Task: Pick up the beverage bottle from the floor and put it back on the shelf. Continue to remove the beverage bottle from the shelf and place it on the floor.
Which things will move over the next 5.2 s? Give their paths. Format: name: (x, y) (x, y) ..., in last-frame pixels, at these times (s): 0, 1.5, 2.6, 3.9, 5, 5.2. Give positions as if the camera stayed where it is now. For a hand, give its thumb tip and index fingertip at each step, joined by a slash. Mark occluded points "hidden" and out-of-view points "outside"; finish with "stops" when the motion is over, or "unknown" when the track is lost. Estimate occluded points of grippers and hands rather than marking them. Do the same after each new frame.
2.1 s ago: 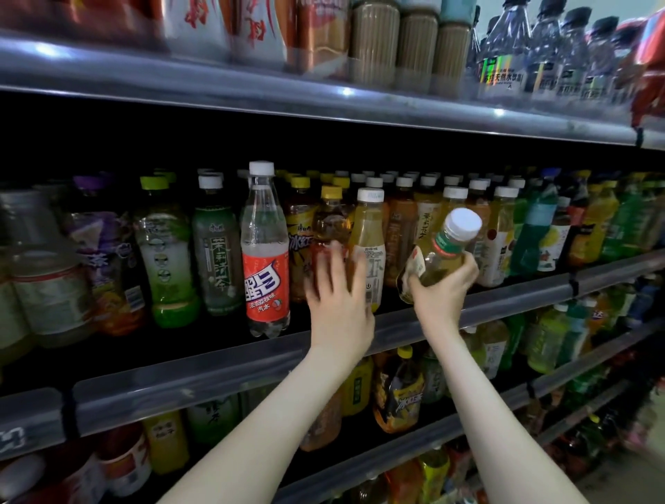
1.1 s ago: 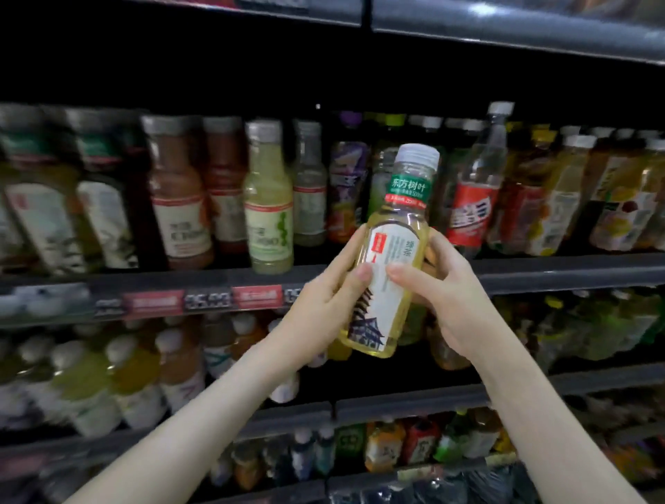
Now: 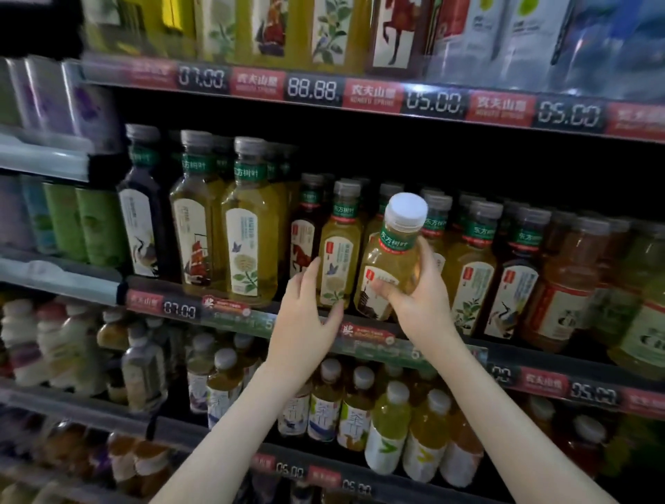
yellow tea bottle with green neck band: (389, 260) (429, 253) hidden hidden hidden hidden
left hand: (342, 299)/(317, 253) (428, 298)/(417, 245) outside unknown
right hand: (368, 280)/(401, 235) (426, 299)/(432, 261) outside unknown

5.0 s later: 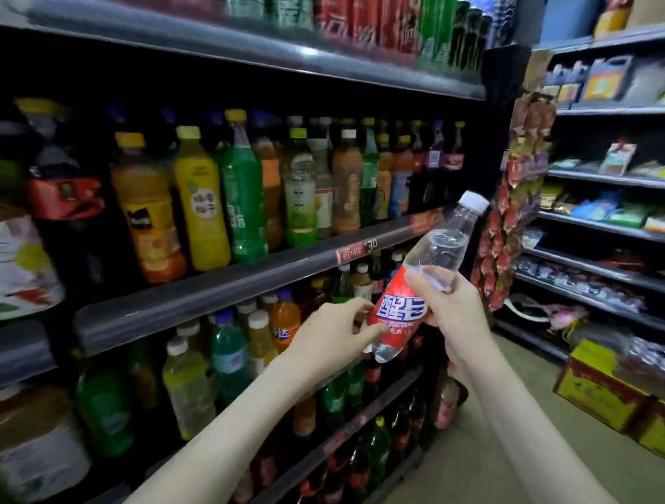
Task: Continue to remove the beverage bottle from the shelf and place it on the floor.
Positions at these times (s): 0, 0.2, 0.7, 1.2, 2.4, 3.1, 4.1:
clear soda bottle with red label: (421, 281) (420, 233) (345, 174) (310, 175) (398, 175) (397, 179) (353, 180)
cloudy white C100 lemon drink bottle: (321, 189) (321, 189) (321, 189) (321, 189) (321, 189) (326, 195) (311, 177)
left hand: (390, 324)/(376, 303) (370, 261)/(359, 247) (258, 211)/(243, 178) (251, 181)/(231, 138) (314, 195)/(309, 162) (329, 168)/(320, 139) (303, 145)/(263, 121)
right hand: (407, 274)/(412, 270) (412, 228)/(410, 225) (339, 181)/(336, 169) (303, 186)/(300, 166) (390, 178)/(397, 168) (394, 181)/(395, 173) (339, 183)/(352, 168)

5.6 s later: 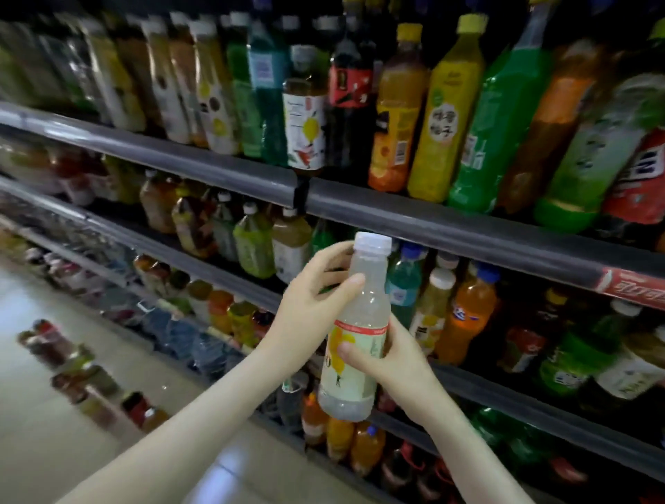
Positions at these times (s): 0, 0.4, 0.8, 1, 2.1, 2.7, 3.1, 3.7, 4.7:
cloudy white C100 lemon drink bottle: (356, 330) (96, 326) outside outside outside outside outside outside outside
left hand: (366, 276)/(363, 243) (102, 385)/(97, 297) outside outside outside outside outside outside outside
right hand: (333, 349)/(347, 303) (51, 356)/(97, 307) outside outside outside outside outside outside (7, 88)/(18, 69)

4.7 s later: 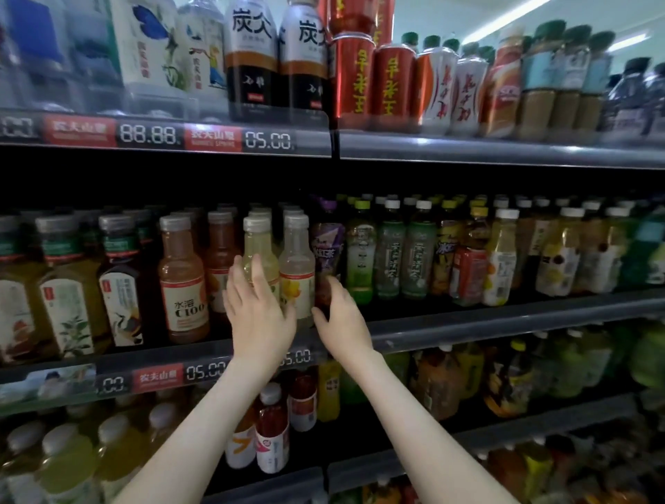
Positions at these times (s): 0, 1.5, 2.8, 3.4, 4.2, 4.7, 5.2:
iced tea bottle with yellow cap and red label: (471, 258) (471, 258) (571, 311) outside outside hidden hidden
yellow juice bottle with white cap: (500, 258) (507, 249) (623, 294) outside outside hidden hidden
left hand: (290, 305)/(255, 259) (520, 276)/(489, 253) (603, 327)/(563, 293) outside outside outside outside
right hand: (314, 306)/(327, 272) (589, 295)/(584, 270) (604, 304)/(615, 274) outside outside outside outside

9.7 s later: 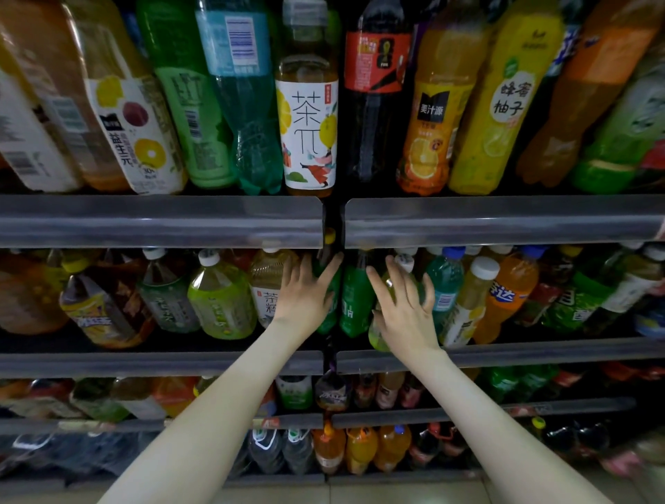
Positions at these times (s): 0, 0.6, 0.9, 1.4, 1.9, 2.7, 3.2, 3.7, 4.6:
lime green drink bottle with white cap: (393, 303) (397, 325) (456, 281) outside outside outside outside (479, 418) outside
green tea bottle with green cap: (627, 125) (627, 125) (627, 125) (627, 125) (634, 101) (648, 114) (577, 251) (428, 432) outside
left hand: (332, 287)/(335, 245) (379, 347)/(375, 296) (448, 323)/(437, 265) (621, 220)/(618, 144) outside outside outside (447, 469)/(433, 400) outside
right hand: (383, 319)/(374, 267) (367, 349)/(375, 304) (433, 309)/(460, 258) (589, 202)/(640, 151) outside outside outside (457, 454)/(462, 409) outside

